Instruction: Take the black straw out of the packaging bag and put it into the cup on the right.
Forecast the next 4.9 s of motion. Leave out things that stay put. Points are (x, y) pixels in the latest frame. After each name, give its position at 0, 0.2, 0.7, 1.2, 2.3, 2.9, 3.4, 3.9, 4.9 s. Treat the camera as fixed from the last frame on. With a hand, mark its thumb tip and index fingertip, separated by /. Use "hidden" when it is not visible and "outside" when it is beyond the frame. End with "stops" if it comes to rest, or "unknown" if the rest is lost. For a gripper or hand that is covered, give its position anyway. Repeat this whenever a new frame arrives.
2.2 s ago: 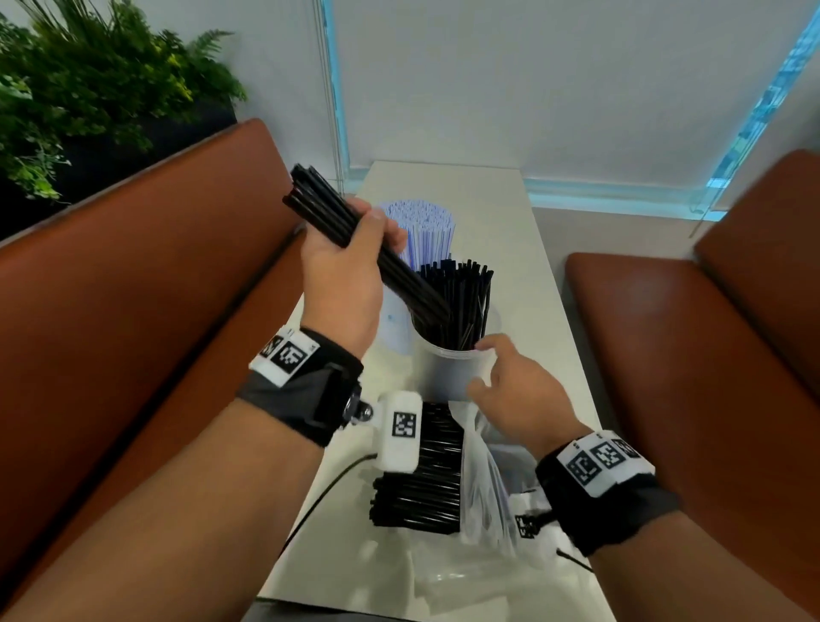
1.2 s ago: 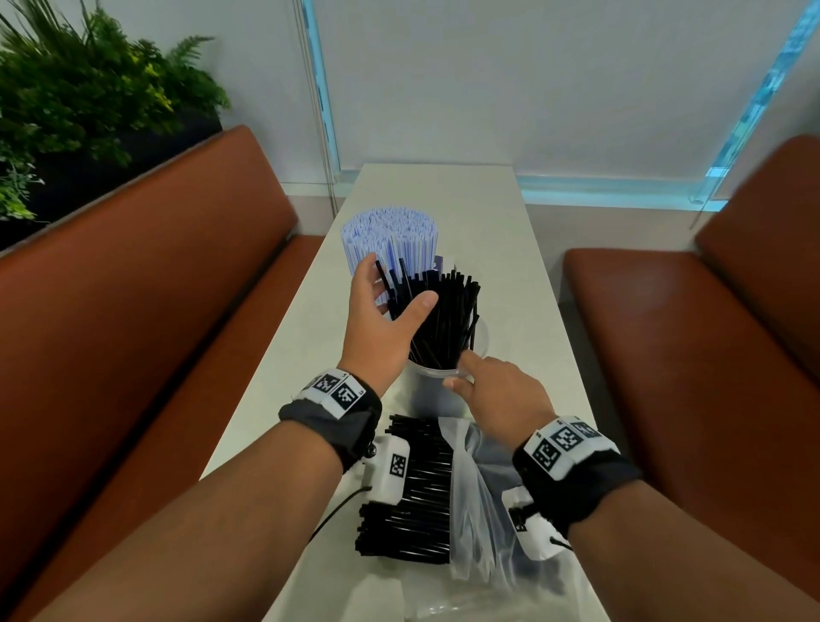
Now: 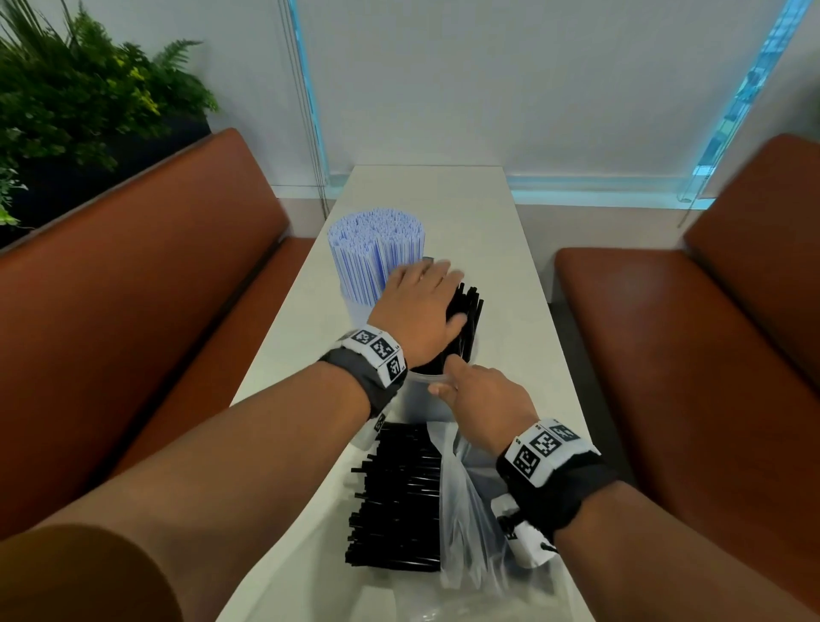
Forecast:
bunch of black straws: hidden hidden hidden (410, 447) (372, 430) (369, 341) (392, 350) (348, 294) hidden
left hand: (459, 314)/(454, 270) (459, 316)/(456, 268) (385, 390)/(375, 365) (453, 497)/(452, 450) (404, 439)/(402, 423) (399, 323)/(384, 325) (413, 335)/(402, 334) (363, 266)/(355, 266) (436, 324)/(403, 268)
right hand: (435, 379)/(457, 387) (434, 381)/(455, 386) (435, 403)/(459, 412) (458, 448)/(469, 449) (448, 374)/(424, 383) (494, 372)/(447, 388) (405, 432)/(401, 397) (426, 403)/(445, 363) (438, 378)/(457, 381)

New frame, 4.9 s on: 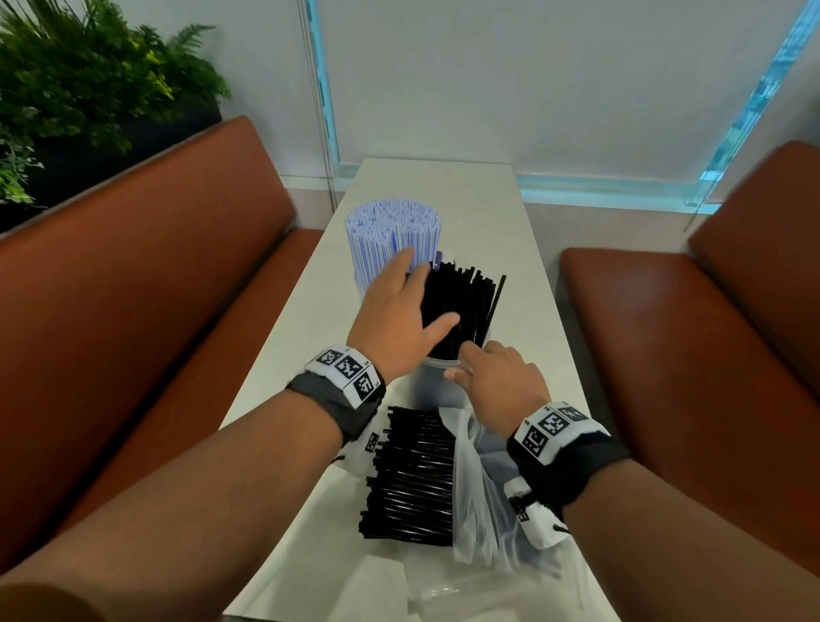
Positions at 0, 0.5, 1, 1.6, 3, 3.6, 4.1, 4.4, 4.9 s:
bunch of black straws: hidden hidden (424, 421) (417, 430) (393, 328) (409, 328) (398, 281) (397, 270) hidden
left hand: (451, 312)/(420, 256) (426, 316)/(409, 272) (455, 481)/(455, 434) (444, 460)/(446, 431) (428, 304)/(415, 301) (430, 309)/(416, 296) (400, 234)/(394, 232) (403, 229)/(401, 237) (452, 326)/(429, 282)
right hand: (450, 366)/(468, 370) (453, 366)/(463, 363) (464, 429)/(477, 431) (477, 414)/(475, 406) (498, 358)/(444, 374) (429, 397)/(439, 404) (459, 374)/(464, 356) (456, 368)/(461, 370) (450, 371)/(465, 374)

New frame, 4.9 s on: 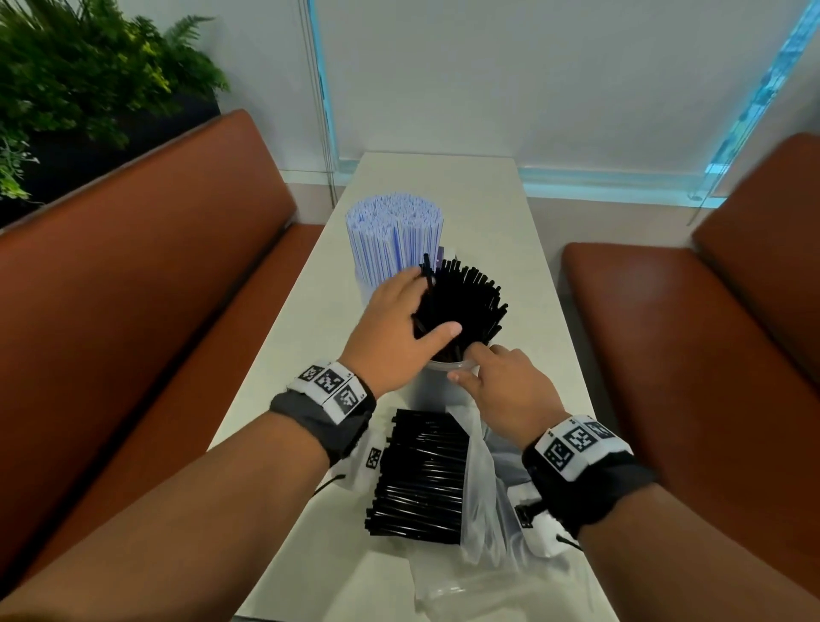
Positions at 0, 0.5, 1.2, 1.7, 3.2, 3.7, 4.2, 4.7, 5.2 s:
bunch of black straws: hidden hidden hidden hidden hidden (427, 434) (415, 435) (373, 424) (413, 382)
left hand: (455, 323)/(432, 279) (499, 336)/(444, 244) (494, 303)/(471, 235) (491, 308)/(482, 236) (406, 387)/(403, 386) (473, 489)/(471, 441) (430, 455)/(433, 434) (379, 436)/(384, 419) (428, 392)/(431, 375)
right hand: (452, 369)/(468, 371) (453, 375)/(461, 362) (458, 387)/(462, 367) (451, 374)/(464, 361) (446, 428)/(484, 428) (479, 438)/(492, 445) (490, 418)/(481, 407) (465, 385)/(451, 371) (495, 362)/(462, 376)

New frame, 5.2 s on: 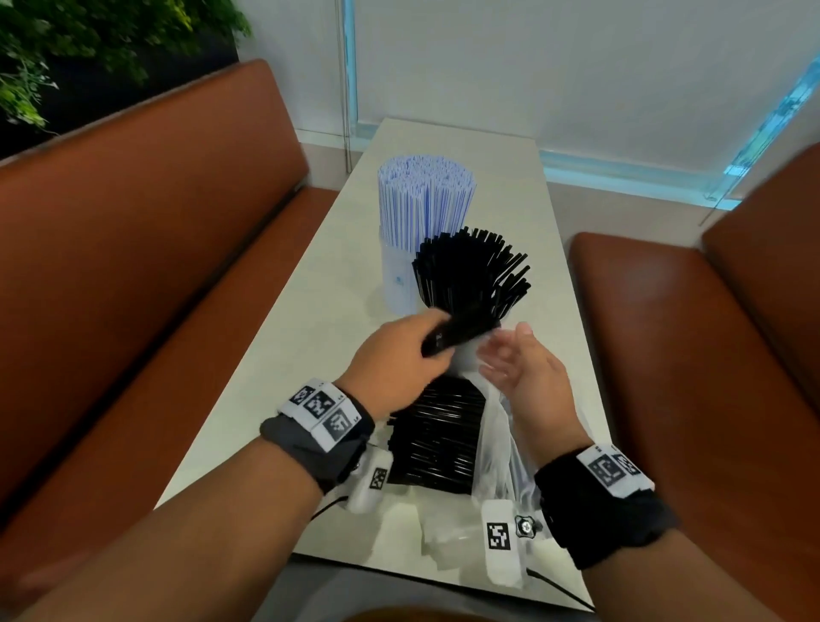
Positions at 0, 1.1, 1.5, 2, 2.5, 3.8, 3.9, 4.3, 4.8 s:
bunch of black straws: (438, 339) (435, 296) (410, 238) (422, 243) hidden hidden hidden hidden hidden
bunch of black straws: hidden hidden hidden hidden hidden (444, 403) (439, 406) (411, 390) (395, 380)
left hand: (452, 350)/(457, 333) (458, 276)/(440, 259) (416, 205)/(407, 198) (438, 223)/(432, 229) (496, 273)/(466, 209) (481, 443)/(481, 407) (481, 436)/(478, 411) (427, 409)/(429, 388) (414, 393)/(416, 378)
right hand: (521, 326)/(486, 337) (448, 366)/(452, 365) (480, 357)/(482, 318) (476, 328)/(478, 335) (477, 327)/(479, 336) (509, 382)/(517, 398) (509, 382)/(518, 399) (502, 370)/(504, 365) (477, 325)/(447, 342)

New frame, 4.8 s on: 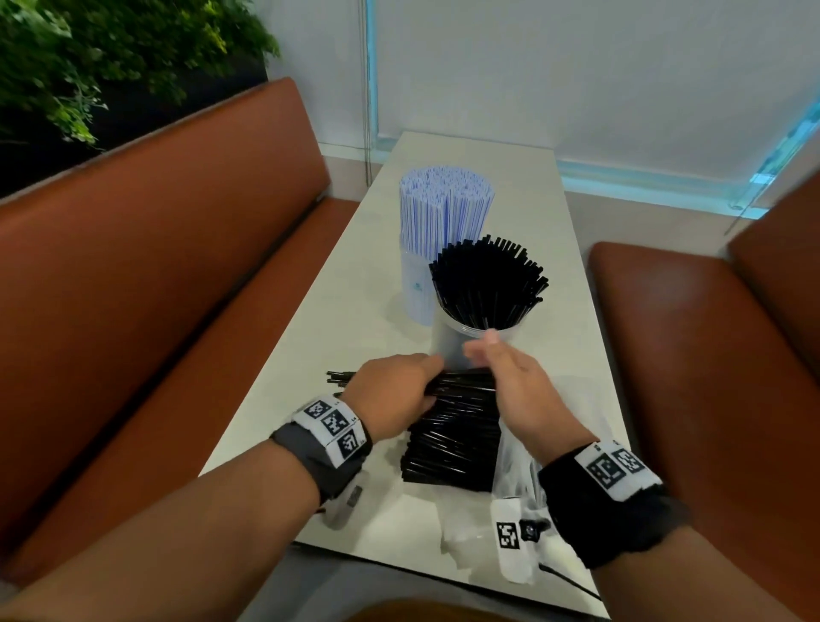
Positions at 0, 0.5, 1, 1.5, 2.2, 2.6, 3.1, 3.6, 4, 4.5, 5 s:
bunch of black straws: (414, 381) (449, 314) (453, 293) (456, 312) (442, 235) (465, 262) hidden hidden hidden hidden hidden
bunch of black straws: hidden hidden hidden hidden hidden hidden hidden hidden (463, 390) (459, 400) (425, 392)
left hand: (433, 395)/(434, 379) (474, 320)/(471, 308) (484, 283)/(480, 283) (469, 281)/(458, 270) (438, 187)/(432, 187) (489, 260)/(471, 262) (500, 303)/(495, 261) (468, 310)/(467, 289) (486, 436)/(485, 399) (484, 430)/(485, 409) (419, 404)/(431, 384)
right hand: (495, 327)/(465, 344) (545, 322)/(504, 339) (528, 331)/(485, 340) (463, 369)/(476, 377) (498, 337)/(493, 337) (488, 329)/(494, 338) (490, 331)/(493, 338) (487, 329)/(494, 335) (499, 401)/(515, 388) (517, 391)/(508, 375) (526, 380)/(515, 373)

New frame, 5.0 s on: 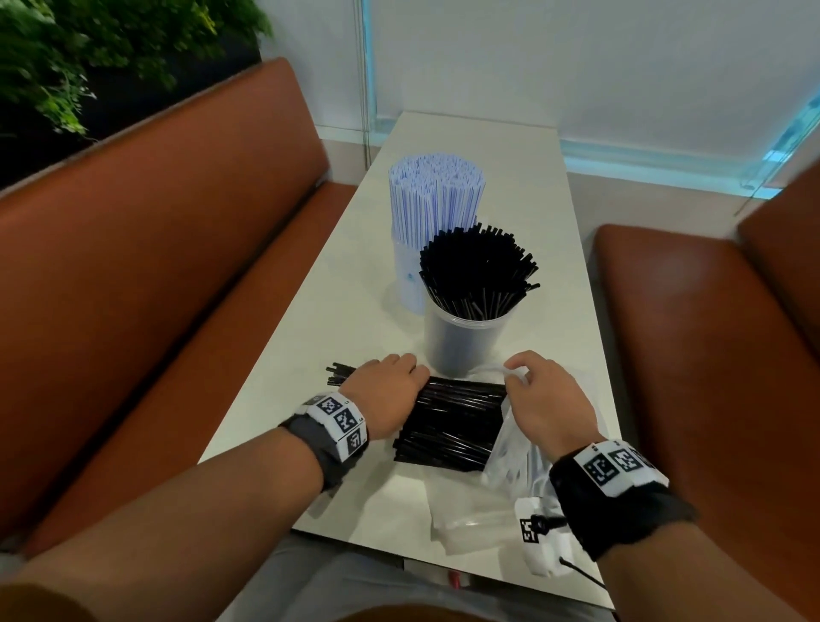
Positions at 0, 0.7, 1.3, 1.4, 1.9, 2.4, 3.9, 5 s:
bunch of black straws: (416, 383) (419, 371) (419, 277) (432, 294) (430, 291) (428, 280) hidden hidden
left hand: (410, 395)/(422, 376) (452, 378)/(451, 360) (440, 248)/(428, 252) (452, 262)/(440, 263) (452, 271)/(443, 273) (429, 213)/(425, 219) (505, 250)/(489, 209) (516, 248)/(499, 224)
right hand: (515, 373)/(505, 365) (490, 327)/(464, 339) (516, 320)/(470, 335) (505, 320)/(456, 334) (432, 366)/(434, 346) (446, 370)/(456, 337) (485, 318)/(487, 331) (485, 331)/(479, 322)

